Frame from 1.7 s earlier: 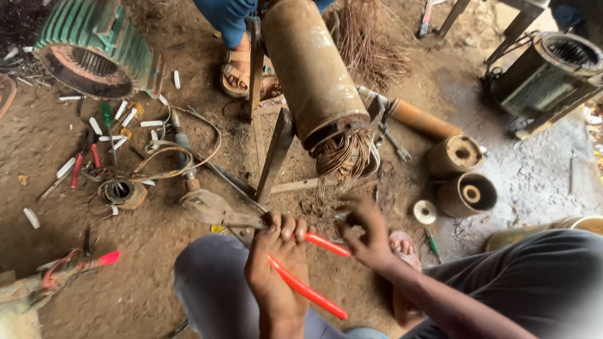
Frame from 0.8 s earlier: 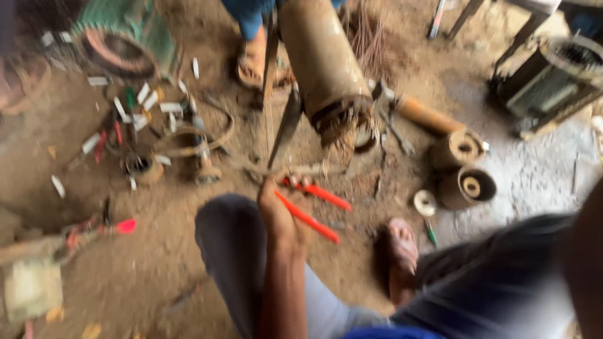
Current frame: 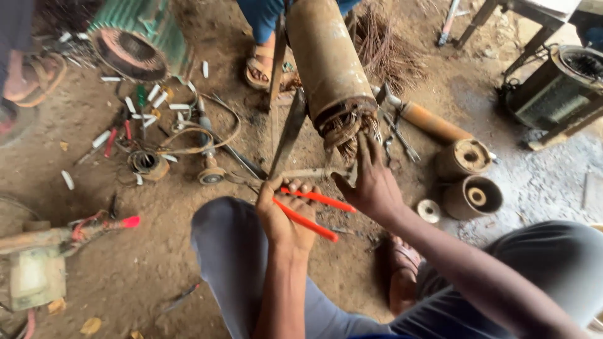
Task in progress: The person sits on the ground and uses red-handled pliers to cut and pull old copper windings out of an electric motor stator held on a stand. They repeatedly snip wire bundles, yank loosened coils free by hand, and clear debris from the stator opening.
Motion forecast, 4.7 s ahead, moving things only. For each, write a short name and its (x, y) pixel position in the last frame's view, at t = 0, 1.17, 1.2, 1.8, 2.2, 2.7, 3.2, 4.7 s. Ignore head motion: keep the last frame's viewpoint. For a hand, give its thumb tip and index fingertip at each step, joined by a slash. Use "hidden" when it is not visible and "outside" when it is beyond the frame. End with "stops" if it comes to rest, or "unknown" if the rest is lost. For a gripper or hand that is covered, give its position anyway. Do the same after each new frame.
red-handled cutting pliers: (281, 197) (277, 180) (278, 180) (263, 193) (267, 189) (288, 192) (374, 207) (348, 200)
left hand: (276, 177)/(283, 188) (271, 162)/(278, 172) (272, 162)/(279, 171) (256, 175)/(265, 185) (258, 170)/(268, 183) (283, 174)/(292, 182) (389, 200)/(379, 205) (332, 196)/(331, 204)
right hand: (339, 171)/(367, 122) (346, 161)/(343, 147) (345, 162)/(343, 146) (340, 170)/(346, 141) (337, 174)/(347, 148) outside (381, 264)/(373, 232) (366, 201)/(368, 223)

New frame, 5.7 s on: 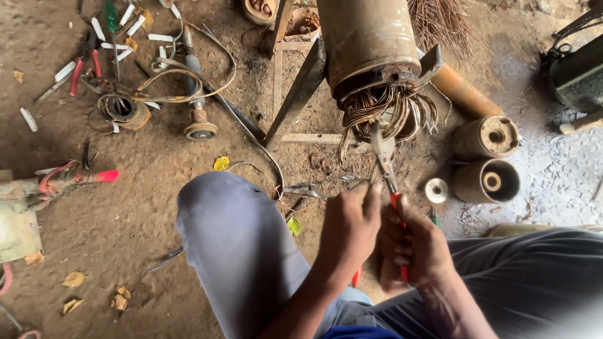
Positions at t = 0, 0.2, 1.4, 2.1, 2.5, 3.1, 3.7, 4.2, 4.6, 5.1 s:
red-handled cutting pliers: (386, 193) (395, 191) (409, 181) (409, 178) (402, 170) (395, 168) (397, 214) (386, 210) (382, 204) (381, 206)
left hand: (376, 189)/(377, 207) (383, 183)/(389, 203) (420, 184)/(432, 178) (453, 168)/(436, 176) (439, 167)/(430, 172) (435, 160)/(423, 171) (415, 206)/(409, 205) (405, 203)/(397, 212) (398, 195)/(392, 208) (395, 191)/(391, 200)
right hand: (405, 204)/(400, 221) (414, 196)/(405, 209) (420, 255)/(425, 229) (419, 236)/(438, 200) (407, 236)/(440, 181) (399, 223)/(416, 192) (407, 241)/(408, 185) (371, 161)/(427, 103) (436, 111)/(420, 116) (474, 53)/(424, 80)

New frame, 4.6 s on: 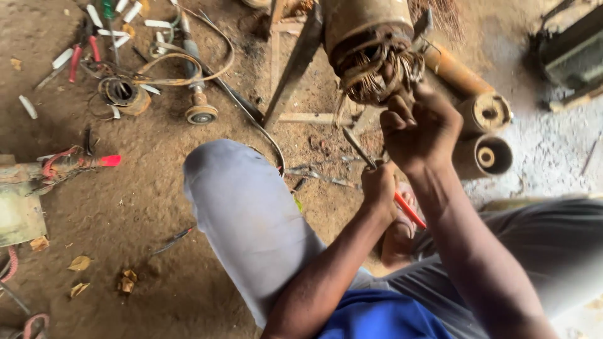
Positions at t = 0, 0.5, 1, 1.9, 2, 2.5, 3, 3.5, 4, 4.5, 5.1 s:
red-handled cutting pliers: (381, 176) (379, 178) (380, 186) (376, 184) (376, 184) (374, 183) (373, 176) (369, 172) (381, 186) (381, 210) (370, 197)
left hand: (396, 167)/(390, 178) (393, 163)/(389, 171) (392, 160)/(402, 175) (383, 165)/(390, 175) (381, 164)/(388, 173) (374, 157)/(367, 163) (381, 156)/(381, 167) (380, 159)/(374, 167) (385, 156)/(386, 165) (386, 159)/(392, 167) (375, 176)/(375, 184)
right hand: (431, 74)/(416, 81) (465, 5)/(419, 39) (356, 139)/(378, 82) (333, 133)/(330, 125) (333, 133)/(333, 123) (310, 144)/(321, 112) (371, 108)/(431, 88) (386, 71)/(418, 40) (333, 121)/(352, 95) (337, 109)/(340, 76) (360, 161)/(362, 128)

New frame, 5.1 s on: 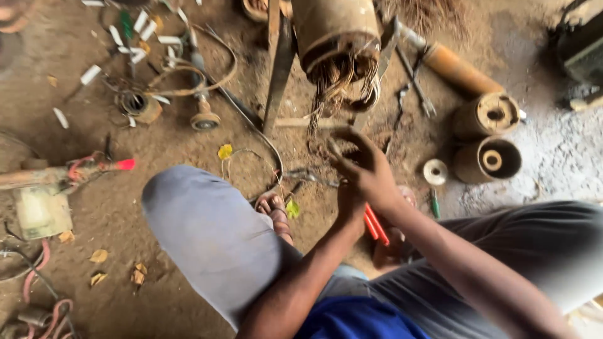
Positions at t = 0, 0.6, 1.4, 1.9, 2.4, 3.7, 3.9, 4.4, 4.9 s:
red-handled cutting pliers: (362, 200) (357, 177) (349, 160) (353, 151) (364, 150) (359, 134) (356, 135) (352, 137) (344, 155)
left hand: (367, 179)/(368, 187) (361, 163)/(357, 167) (345, 140)/(352, 154) (371, 163)/(379, 155) (377, 139)/(386, 142) (394, 134)/(371, 148) (395, 132)/(370, 147) (387, 133)/(367, 150) (374, 159)/(345, 160)
right hand: (337, 164)/(340, 131) (382, 184)/(370, 195) (371, 165)/(364, 182) (373, 158)/(372, 165) (358, 220)/(396, 154) (361, 187)/(384, 156) (365, 183)/(382, 158) (351, 184)/(367, 156) (336, 209)/(337, 181)

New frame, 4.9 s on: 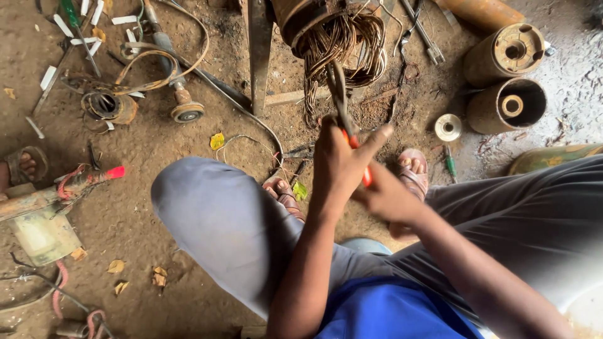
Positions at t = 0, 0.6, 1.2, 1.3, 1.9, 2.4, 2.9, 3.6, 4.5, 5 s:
red-handled cutting pliers: (350, 135) (256, 173) (267, 163) (268, 162) (315, 156) (389, 142) (384, 143) (354, 116) (350, 100) (346, 98)
left hand: (385, 137)/(352, 140) (270, 147)/(268, 152) (279, 138)/(278, 144) (282, 138)/(280, 143) (325, 126)/(323, 131) (389, 119)/(400, 128) (396, 122)/(396, 122) (380, 116)/(373, 112) (383, 84)/(373, 95) (381, 79)/(370, 99)
right hand: (348, 196)/(344, 163) (302, 146)/(311, 90) (340, 116)/(347, 118) (320, 127)/(337, 127) (331, 152)/(324, 132) (395, 213)/(410, 141) (398, 208)/(406, 134) (363, 167)/(365, 117) (359, 152)/(376, 119) (359, 151)/(379, 114)

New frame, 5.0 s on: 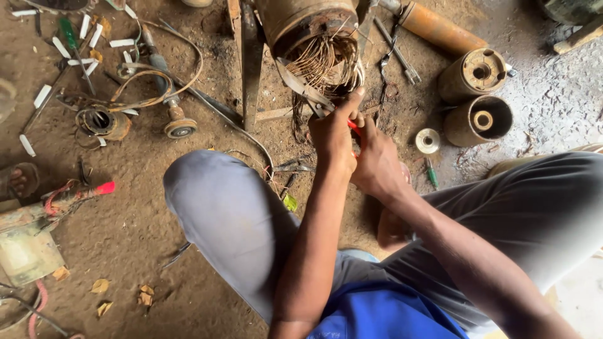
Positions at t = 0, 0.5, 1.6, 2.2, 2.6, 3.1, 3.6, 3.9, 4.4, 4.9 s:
red-handled cutting pliers: (332, 111) (327, 107) (236, 171) (216, 165) (189, 190) (200, 171) (213, 170) (234, 170) (197, 188) (173, 204)
bundle of copper windings: (325, 66) (325, 66) (328, 73) (337, 75) (333, 71) (333, 65) (328, 68) (327, 67) (330, 66) (325, 75)
left hand: (362, 94)/(353, 112) (358, 91)/(347, 108) (269, 151)/(263, 150) (228, 151)/(227, 153) (175, 173)/(185, 172) (199, 153)/(208, 151) (210, 153)/(216, 150) (241, 158)/(242, 145) (199, 171)/(199, 162) (163, 185)/(177, 185)
right hand: (345, 161)/(362, 126) (346, 153)/(359, 124) (288, 170)/(294, 146) (291, 166)/(301, 122) (298, 135)/(311, 90) (294, 70)/(298, 73) (318, 124)/(324, 88) (298, 119)/(314, 82) (268, 125)/(298, 91) (310, 142)/(326, 105)

